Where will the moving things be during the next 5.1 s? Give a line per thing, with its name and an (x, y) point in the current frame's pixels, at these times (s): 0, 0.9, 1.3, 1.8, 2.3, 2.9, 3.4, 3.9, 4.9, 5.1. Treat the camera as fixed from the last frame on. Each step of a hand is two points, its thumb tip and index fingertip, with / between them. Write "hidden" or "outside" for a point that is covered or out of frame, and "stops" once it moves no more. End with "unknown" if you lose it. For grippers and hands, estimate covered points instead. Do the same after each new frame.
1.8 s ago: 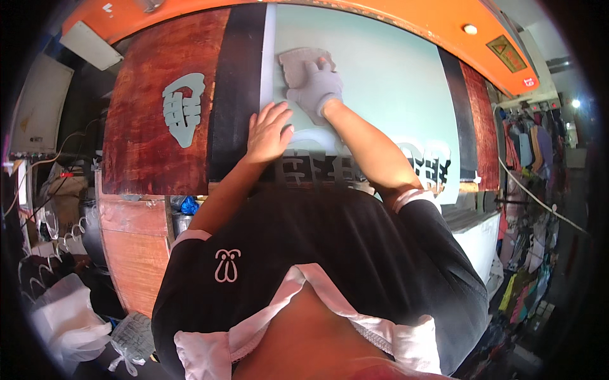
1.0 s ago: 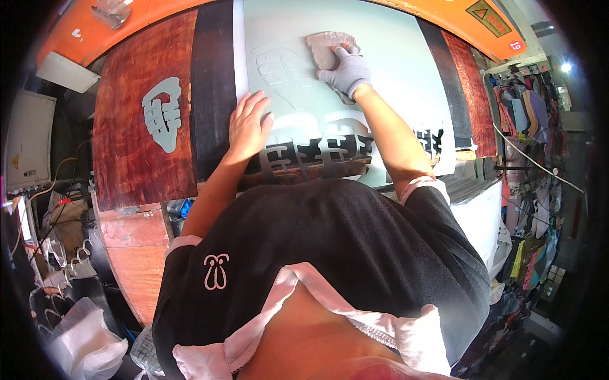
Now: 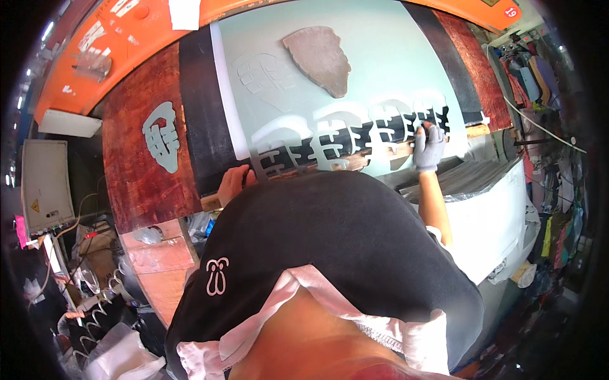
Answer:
brown shield-shaped cutting die: (320, 59) (320, 59) (320, 59) (320, 59) (320, 59) (335, 90) (340, 89) (382, 91) (389, 102) (391, 104)
pale green sheet with cut-outs: (335, 85) (354, 118) (356, 115) (342, 111) (360, 150) (366, 144) stops
red wooden sliding table with black mat: (309, 95) (348, 124) (346, 120) (331, 115) (330, 142) (330, 124) stops
left hand: (248, 175)/(245, 171) (226, 169)/(224, 177) (222, 172)/(220, 181) (227, 172)/(223, 182) (271, 237)/(270, 248) (327, 196)/(318, 182) (336, 183)/(327, 164) unknown
right hand: (420, 131)/(424, 127) (445, 91)/(442, 90) (433, 95)/(433, 99) (439, 100)/(441, 103) (468, 161)/(467, 161) (352, 164)/(364, 123) (356, 146)/(367, 106) (389, 139)/(400, 107) stops

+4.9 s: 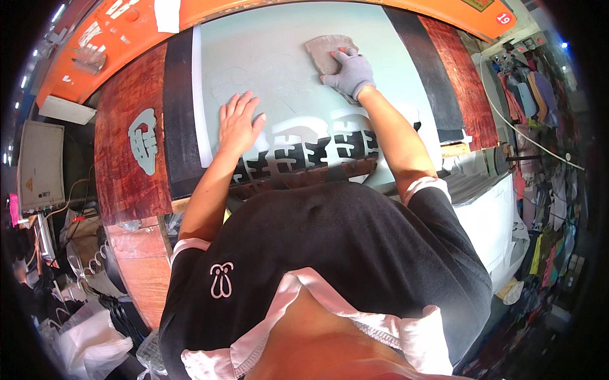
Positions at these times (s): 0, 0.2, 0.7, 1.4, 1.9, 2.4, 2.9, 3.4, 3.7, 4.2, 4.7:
brown shield-shaped cutting die: (334, 63) (334, 61) (332, 61) (332, 61) (332, 61) (332, 61) (332, 61) (332, 61) (322, 55) (342, 56) (364, 63)
pale green sheet with cut-outs: (306, 93) (306, 93) (306, 93) (307, 99) (326, 117) (324, 117) (313, 104) (304, 91) (300, 78) stops
red wooden sliding table with black mat: (290, 97) (290, 97) (299, 100) (297, 100) (318, 119) (314, 118) (307, 109) (296, 100) (293, 89) stops
right hand: (324, 78)/(334, 54) (323, 77)/(334, 53) (420, 120)/(429, 119) (423, 110)/(431, 106) (422, 105)/(422, 105) (412, 106)/(413, 111) (418, 109)/(420, 115) (398, 93)/(410, 83) (314, 75)/(331, 50) (336, 52)/(342, 41) (359, 66)/(368, 46)

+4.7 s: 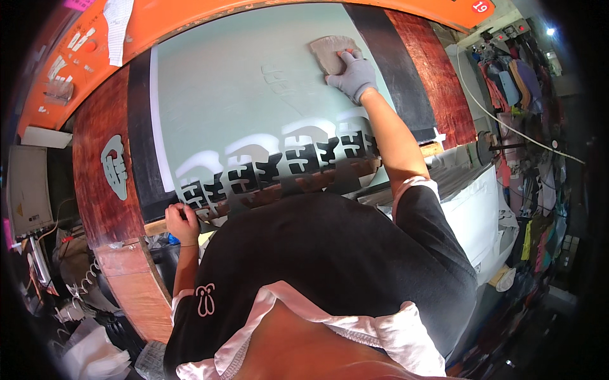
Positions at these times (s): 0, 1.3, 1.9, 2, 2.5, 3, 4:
brown shield-shaped cutting die: (338, 63) (337, 59) (337, 59) (337, 59) (337, 59) (337, 59) (410, 104)
pale green sheet with cut-outs: (265, 104) (281, 129) (293, 152) (292, 147) (281, 147) (297, 199) (308, 234)
red wooden sliding table with black mat: (261, 109) (274, 125) (288, 152) (288, 148) (282, 145) (294, 197) (302, 237)
left hand: (185, 206)/(183, 209) (185, 200)/(183, 202) (184, 197)/(182, 198) (183, 196)/(181, 198) (183, 192)/(178, 196) (225, 266)/(223, 269) (255, 309)/(253, 311)
right hand: (329, 79)/(341, 53) (409, 97)/(409, 97) (392, 112)/(393, 111) (390, 112)/(392, 113) (390, 118)/(391, 116) (403, 178)/(421, 161) (415, 186)/(428, 164)

